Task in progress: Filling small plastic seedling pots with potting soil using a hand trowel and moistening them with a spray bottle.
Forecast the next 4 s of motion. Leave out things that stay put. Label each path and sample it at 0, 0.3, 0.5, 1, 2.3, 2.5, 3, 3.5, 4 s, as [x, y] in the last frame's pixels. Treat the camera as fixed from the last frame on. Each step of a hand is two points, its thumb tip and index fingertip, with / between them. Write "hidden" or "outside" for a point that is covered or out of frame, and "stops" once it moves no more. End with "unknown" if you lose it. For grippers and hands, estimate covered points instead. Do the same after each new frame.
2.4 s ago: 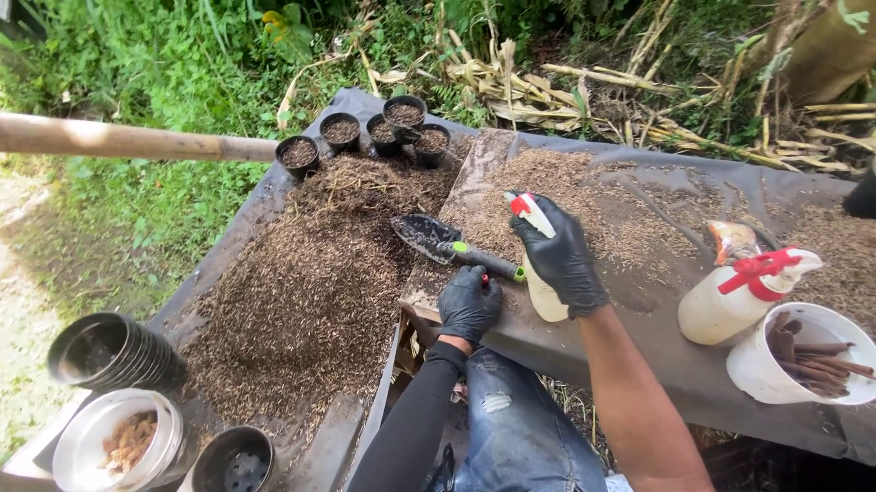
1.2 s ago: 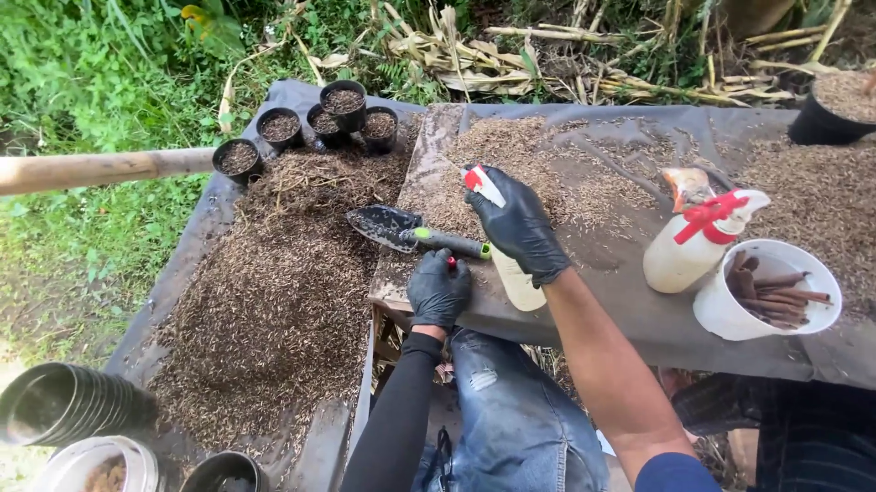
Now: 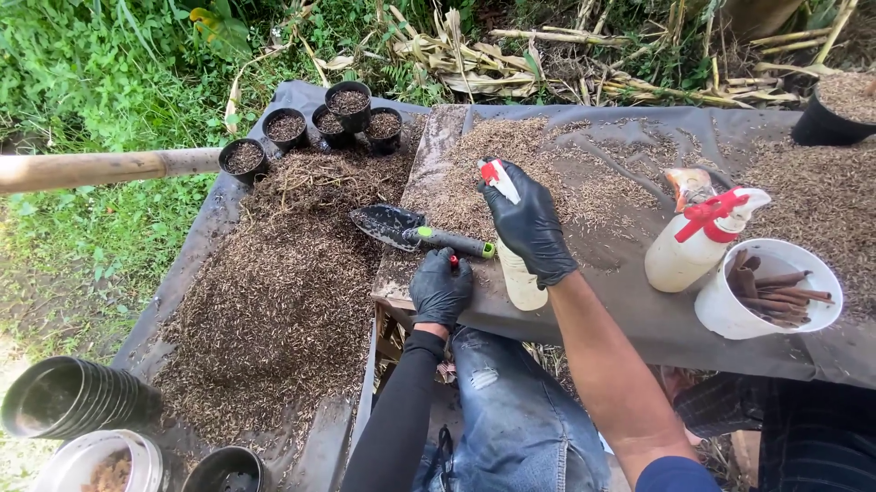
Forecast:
white spray bottle with red trigger: [516, 249] [517, 249] [520, 252] [531, 257] [530, 259] [533, 259] [533, 257] [523, 255] [524, 254]
small red nozzle cap: [453, 260] [453, 261] [455, 260] [455, 260] [454, 259] [452, 258] [449, 251] [463, 197] [480, 200]
left hand: [461, 266]/[454, 259] [461, 266]/[455, 261] [462, 266]/[456, 261] [463, 266]/[455, 261] [457, 267]/[454, 260] [457, 266]/[453, 259] [460, 253]/[453, 249] [464, 201]/[467, 183] [475, 195]/[482, 180]
right hand: [478, 187]/[483, 168] [476, 196]/[479, 172] [478, 200]/[479, 173] [493, 214]/[497, 181] [502, 215]/[568, 142] [505, 219]/[540, 154] [505, 222]/[515, 177] [490, 227]/[493, 206] [494, 224]/[494, 206]

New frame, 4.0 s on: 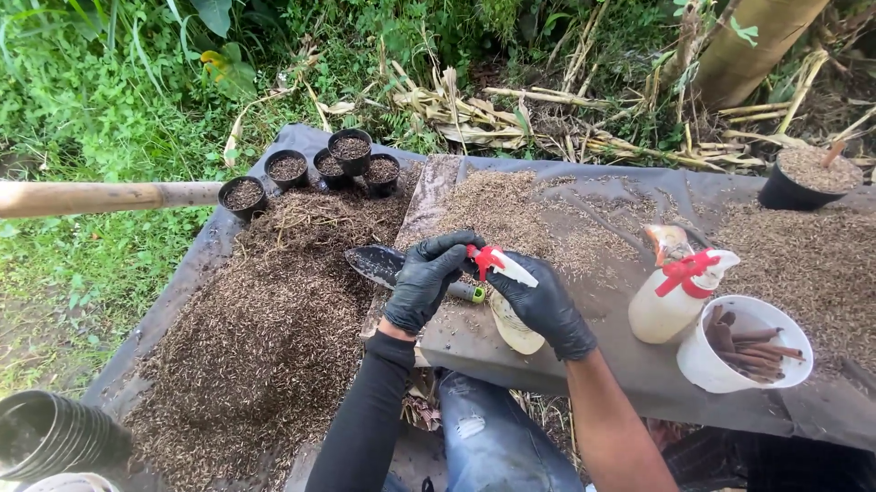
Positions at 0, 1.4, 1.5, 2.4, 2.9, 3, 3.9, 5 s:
white spray bottle with red trigger: [512, 303] [508, 309] [512, 306] [524, 301] [530, 298] [528, 297] [529, 295] [522, 301]
small red nozzle cap: [471, 250] [482, 258] [480, 250] [489, 252] [495, 249] [492, 249] [504, 253] [509, 255]
left hand: [466, 245]/[473, 231] [479, 247]/[487, 232] [483, 251]/[485, 243] [473, 254]/[486, 233] [497, 251]/[511, 216] [497, 245]/[511, 226] [489, 245]/[503, 240] [499, 244]/[499, 251]
right hand: [484, 273]/[484, 256] [489, 276]/[491, 261] [494, 277]/[497, 264] [502, 270]/[503, 258] [508, 270]/[507, 258] [505, 269]/[504, 258] [504, 269]/[504, 257] [504, 275]/[509, 265]

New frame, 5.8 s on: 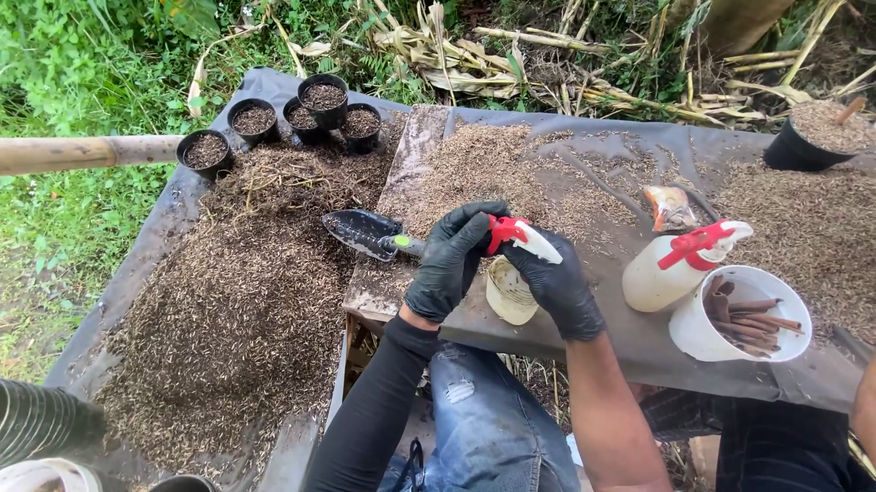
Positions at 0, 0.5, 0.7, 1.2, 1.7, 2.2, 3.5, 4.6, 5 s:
left hand: [486, 214]/[495, 207] [482, 218]/[492, 206] [484, 214]/[487, 218] [485, 217]/[492, 217] [480, 216]/[483, 221] [481, 220]/[487, 209] [474, 210]/[477, 211] [484, 212]/[491, 206] [488, 194]/[500, 196]

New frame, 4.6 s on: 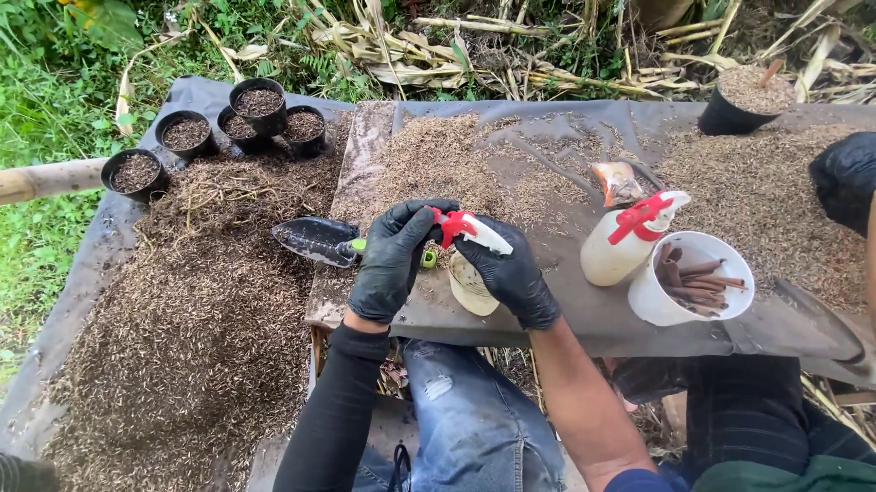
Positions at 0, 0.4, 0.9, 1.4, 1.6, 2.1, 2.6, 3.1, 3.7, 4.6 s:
white spray bottle with red trigger: [474, 268] [472, 267] [473, 265] [472, 267] [469, 268] [470, 268] [471, 268] [470, 268] [428, 279] [445, 276]
small red nozzle cap: [437, 215] [434, 216] [435, 214] [369, 215] [350, 226] [352, 224] [363, 231] [346, 221] hidden hidden
left hand: [435, 207]/[442, 199] [435, 188]/[448, 188] [429, 195]/[439, 202] [353, 207]/[383, 204] [338, 218]/[372, 217] [332, 221]/[362, 215] [348, 219]/[384, 216] [337, 219]/[362, 217] [374, 255]/[381, 262] [381, 260]/[385, 262]
right hand: [452, 237]/[455, 217] [448, 233]/[452, 214] [447, 233]/[450, 215] [453, 233]/[457, 220] [452, 231]/[454, 218] [452, 234]/[456, 221] [452, 232]/[453, 222] [438, 240]/[441, 219] [373, 242]/[368, 216] [406, 247]/[406, 222]

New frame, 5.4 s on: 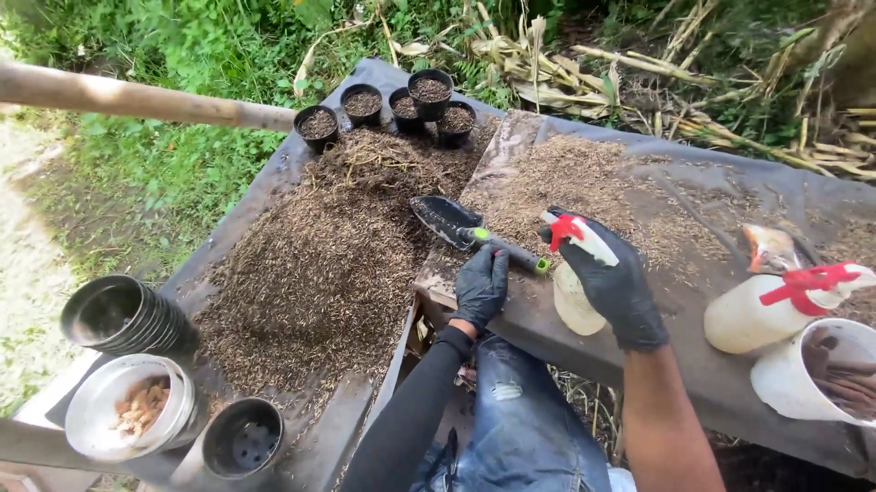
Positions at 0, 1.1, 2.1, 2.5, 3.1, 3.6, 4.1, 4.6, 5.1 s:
white spray bottle with red trigger: [578, 279] [585, 275] [591, 269] [587, 278] [596, 276] [601, 277] [592, 277] [584, 276] [594, 277]
small red nozzle cap: hidden [506, 256] [532, 229] [544, 216] [562, 213] [581, 215] [578, 218] [582, 214] [586, 210]
left hand: [505, 252]/[504, 258] [520, 255]/[509, 264] [514, 247]/[512, 251] [543, 209]/[550, 212] [554, 202]/[576, 194] [573, 209]/[582, 185] [572, 206]/[586, 191] [582, 204]/[599, 186] [584, 216]/[582, 184]
right hand: [547, 245]/[559, 222] [564, 227]/[578, 200] [568, 223]/[584, 199] [561, 240]/[570, 214] [570, 234]/[579, 214] [587, 239]/[598, 220] [580, 245]/[594, 225] [580, 245]/[593, 228] [584, 245]/[598, 232]

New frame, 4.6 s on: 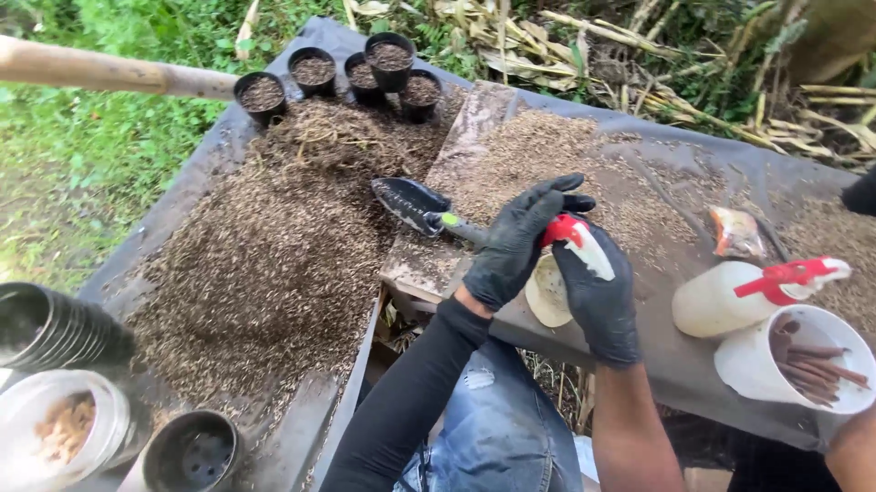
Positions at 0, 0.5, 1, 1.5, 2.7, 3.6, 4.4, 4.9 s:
white spray bottle with red trigger: [558, 273] [568, 274] [566, 276] [564, 272] [565, 275] [564, 272] [600, 271] [600, 271]
small red nozzle cap: [556, 205] [561, 200] [560, 209] [561, 207] [558, 208] [561, 205] [608, 196] [608, 196]
left hand: [556, 195]/[575, 174] [559, 207]/[556, 170] [553, 216]/[553, 185] [566, 213]/[583, 189] [572, 203]/[580, 197] [529, 244]/[523, 221] [486, 270]/[487, 257] [410, 282]/[413, 264]
right hand: [554, 239]/[568, 221] [558, 238]/[573, 224] [565, 238]/[579, 219] [564, 238]/[573, 226] [569, 236]/[573, 235] [546, 267]/[573, 240] [612, 320]/[646, 310] [463, 251]/[459, 218]

